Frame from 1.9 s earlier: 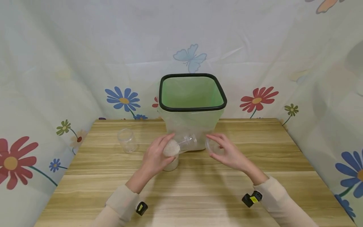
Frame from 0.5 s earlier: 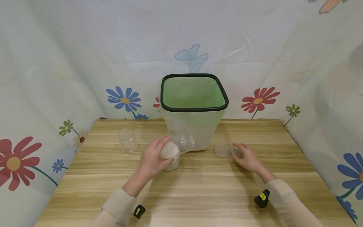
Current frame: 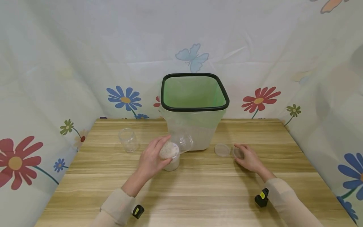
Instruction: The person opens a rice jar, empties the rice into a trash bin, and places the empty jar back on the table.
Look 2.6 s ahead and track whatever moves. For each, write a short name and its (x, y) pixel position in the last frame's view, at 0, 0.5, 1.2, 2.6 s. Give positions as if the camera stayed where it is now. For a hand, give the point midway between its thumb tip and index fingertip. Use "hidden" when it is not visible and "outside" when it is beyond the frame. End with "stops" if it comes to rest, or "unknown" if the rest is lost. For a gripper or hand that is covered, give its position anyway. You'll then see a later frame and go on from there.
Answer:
tall clear plastic jar: (176, 146) (175, 145) (161, 144) (141, 119)
left hand: (174, 147) (172, 147) (160, 146) (139, 123)
right hand: (236, 150) (235, 151) (235, 143) (236, 106)

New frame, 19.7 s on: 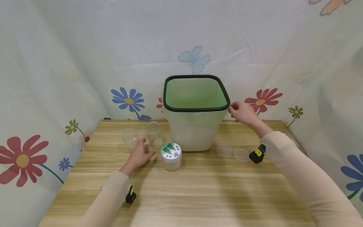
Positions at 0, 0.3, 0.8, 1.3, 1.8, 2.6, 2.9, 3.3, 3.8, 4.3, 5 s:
short clear rice jar: (172, 163) (172, 163) (172, 163) (172, 163) (172, 163) (171, 162) (172, 162) (171, 162) (171, 162) (173, 162) (180, 158)
lid with green and white label: (171, 151) (171, 151) (171, 151) (171, 151) (171, 151) (171, 151) (170, 151) (171, 151) (173, 151) (176, 152) (187, 150)
left hand: (153, 144) (154, 146) (156, 152) (160, 157) (168, 158) (173, 157) (174, 156) (174, 156) (173, 156) (175, 158) (182, 155)
right hand: (229, 109) (229, 114) (227, 124) (222, 132) (215, 137) (204, 144) (202, 145) (200, 140) (198, 143) (195, 145) (191, 146)

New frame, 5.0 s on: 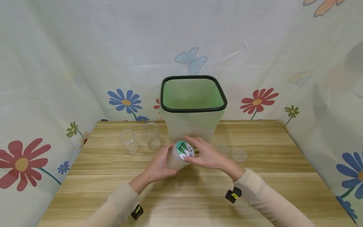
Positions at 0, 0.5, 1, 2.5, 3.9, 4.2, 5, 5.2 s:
short clear rice jar: (178, 159) (180, 157) (182, 156) stops
lid with green and white label: (184, 151) (190, 151) (193, 149) stops
left hand: (179, 156) (183, 156) (186, 154) stops
right hand: (188, 146) (187, 148) (191, 148) (193, 151) (194, 147) (194, 149) (192, 152) (192, 148)

